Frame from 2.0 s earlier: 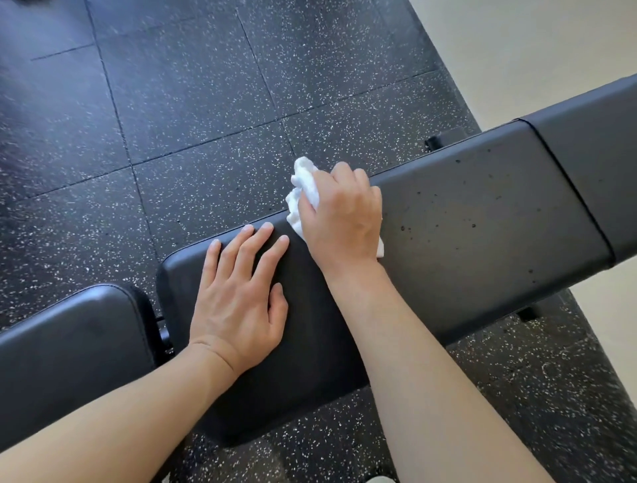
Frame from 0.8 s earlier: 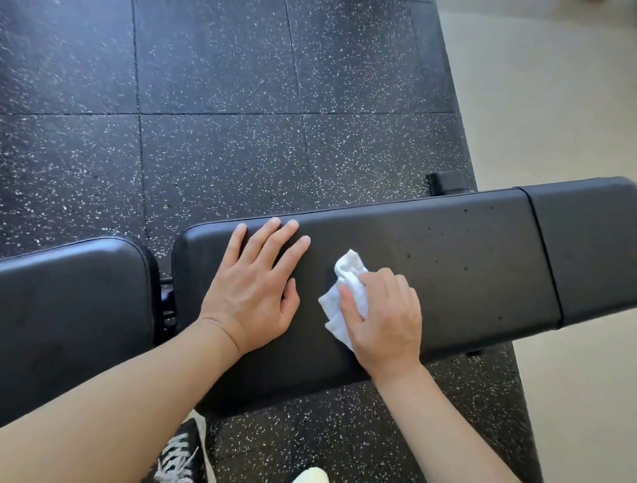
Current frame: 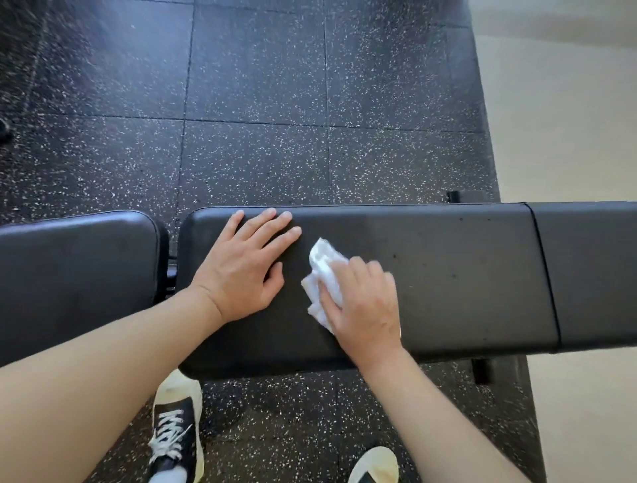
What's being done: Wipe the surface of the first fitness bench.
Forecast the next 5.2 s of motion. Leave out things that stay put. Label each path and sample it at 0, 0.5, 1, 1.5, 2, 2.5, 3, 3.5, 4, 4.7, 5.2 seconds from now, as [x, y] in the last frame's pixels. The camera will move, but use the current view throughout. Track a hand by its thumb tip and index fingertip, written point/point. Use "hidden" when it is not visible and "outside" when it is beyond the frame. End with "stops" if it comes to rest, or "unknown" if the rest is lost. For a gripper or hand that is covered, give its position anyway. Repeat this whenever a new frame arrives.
white cleaning cloth: [326, 281] [355, 254] [349, 218] [321, 195] [348, 190] [421, 192] [386, 236] [317, 223] [393, 258] [453, 282] [339, 266]
left hand: [276, 265]/[290, 231] [303, 250]/[302, 219] [303, 251]/[301, 219] [303, 252]/[300, 219] [302, 251]/[298, 220] [302, 251]/[300, 220] [303, 252]/[299, 220] [300, 246]/[296, 225] [300, 250]/[298, 217] stops
right hand: [326, 275]/[340, 279] [360, 246]/[370, 247] [354, 208]/[358, 207] [317, 196]/[330, 200] [354, 184]/[360, 188] [423, 186]/[430, 197] [388, 225]/[391, 217] [315, 226]/[327, 225] [392, 258]/[403, 258] [457, 285]/[464, 281] [346, 261]/[358, 264]

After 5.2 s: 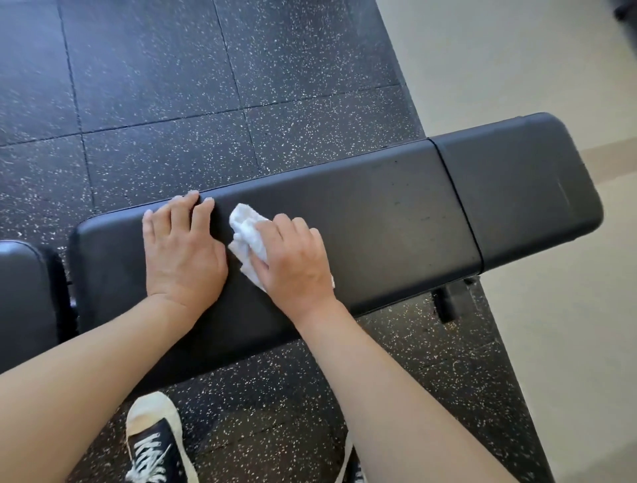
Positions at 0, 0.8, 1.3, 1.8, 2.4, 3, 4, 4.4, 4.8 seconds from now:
white cleaning cloth: [251, 243] [446, 268] [388, 251] [360, 226] [368, 175] [420, 214] [396, 169] [378, 140] [386, 221]
left hand: [208, 240]/[204, 205] [340, 217]/[348, 186] [337, 216]/[345, 185] [340, 217]/[344, 185] [335, 217]/[343, 185] stops
right hand: [254, 235]/[271, 236] [448, 259]/[446, 253] [393, 242]/[395, 251] [360, 220]/[367, 234] [367, 178]/[377, 179] [427, 208]/[423, 199] [402, 165]/[400, 156] [385, 134]/[388, 135] [395, 222]/[391, 209]

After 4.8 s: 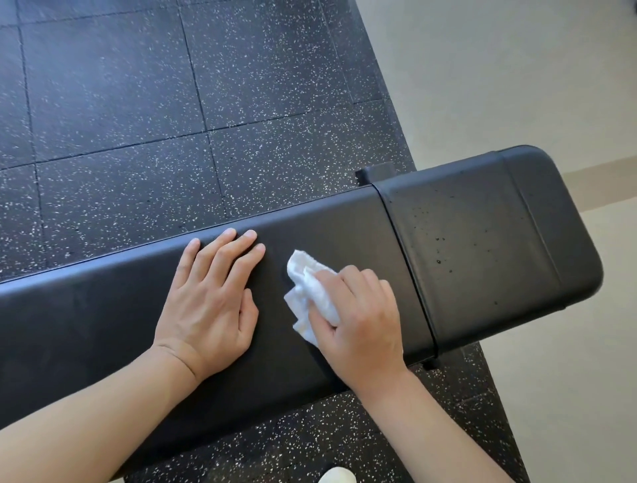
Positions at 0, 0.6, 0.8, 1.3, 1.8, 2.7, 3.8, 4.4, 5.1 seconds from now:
white cleaning cloth: [312, 295] [304, 191] [321, 228] [320, 202] [260, 218] outside [156, 233] [293, 202] outside
left hand: [246, 292]/[256, 246] [244, 294]/[256, 248] [244, 294]/[256, 248] [246, 297]/[257, 258] [200, 335]/[212, 303] outside [120, 247]/[136, 270] [233, 217]/[237, 236] outside
right hand: [323, 297]/[320, 279] [309, 186]/[317, 186] [328, 229]/[328, 216] [327, 202]/[331, 194] [258, 215]/[277, 219] outside [159, 210]/[187, 228] [297, 177]/[317, 200] outside/[41, 274]

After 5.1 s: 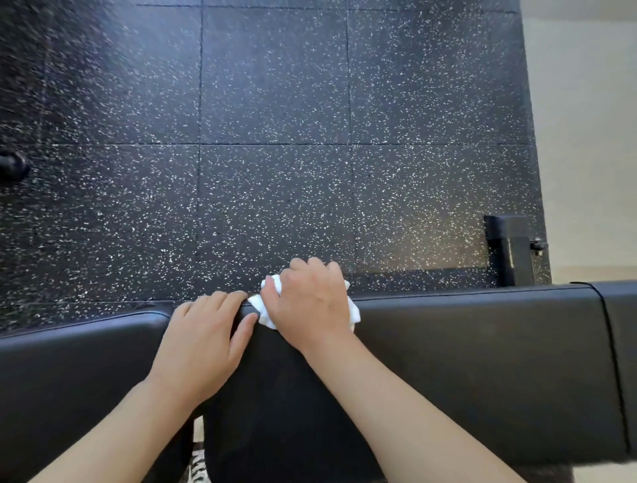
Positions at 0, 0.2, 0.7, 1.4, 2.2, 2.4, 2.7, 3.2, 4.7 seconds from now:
white cleaning cloth: [270, 300] [224, 302] [314, 298] [420, 289] [502, 334] [489, 379] [543, 432] [575, 467] outside
left hand: [250, 316]/[242, 309] [207, 324]/[203, 343] [280, 316]/[269, 304] [410, 306]/[396, 312] [425, 400]/[450, 358] [415, 424]/[443, 390] [484, 425]/[512, 407] [534, 432]/[568, 416] [530, 432]/[565, 415]
right hand: [275, 276]/[294, 297] [228, 280]/[250, 298] [322, 281]/[337, 300] [422, 274]/[439, 291] [513, 341]/[517, 350] [493, 392]/[495, 404] [545, 438]/[554, 451] [582, 471]/[578, 468] outside

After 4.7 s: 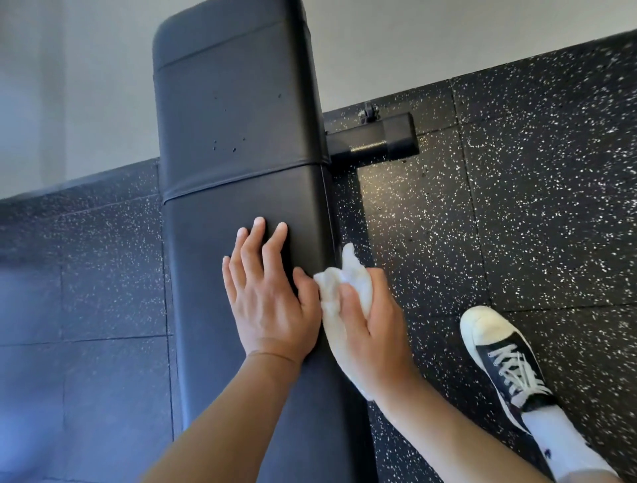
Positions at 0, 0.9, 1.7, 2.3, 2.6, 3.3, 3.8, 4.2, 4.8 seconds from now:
white cleaning cloth: [345, 294] outside outside [289, 404] [242, 314] [169, 225] [237, 260] [180, 175] [240, 88]
left hand: [293, 274]/[278, 231] outside/[294, 431] outside/[293, 434] outside/[294, 436] [288, 453]/[282, 428] [215, 279]/[183, 255] [218, 280]/[190, 257] [193, 249]/[172, 239] [202, 216]/[165, 216]
right hand: [340, 281]/[340, 282] outside outside [300, 418]/[313, 400] [230, 324]/[241, 292] [163, 221]/[176, 199] [223, 264]/[247, 243] [167, 169]/[170, 159] [238, 80]/[230, 76]

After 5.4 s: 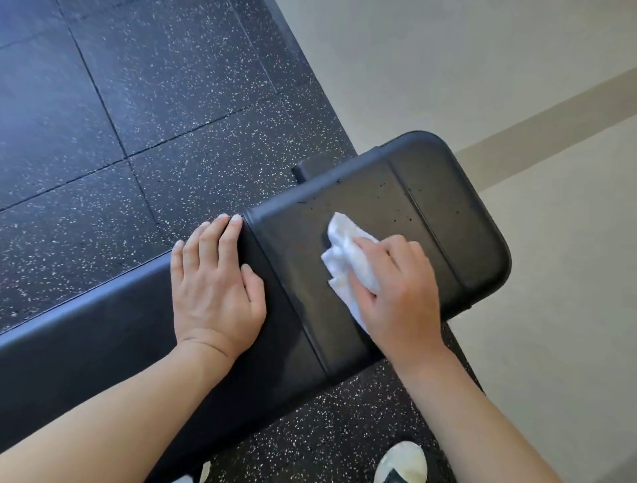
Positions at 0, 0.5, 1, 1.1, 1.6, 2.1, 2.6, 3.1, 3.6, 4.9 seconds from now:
white cleaning cloth: [349, 262] [329, 154] [290, 224] [353, 199] [240, 179] [290, 149] [364, 230] [271, 238] [315, 189] [317, 164]
right hand: [357, 265]/[360, 248] [334, 148]/[346, 149] [287, 229]/[292, 200] [348, 201]/[351, 170] [239, 178]/[246, 167] [293, 145]/[306, 142] [367, 228]/[365, 211] [273, 247]/[289, 236] [320, 189]/[330, 177] [311, 140]/[340, 161]

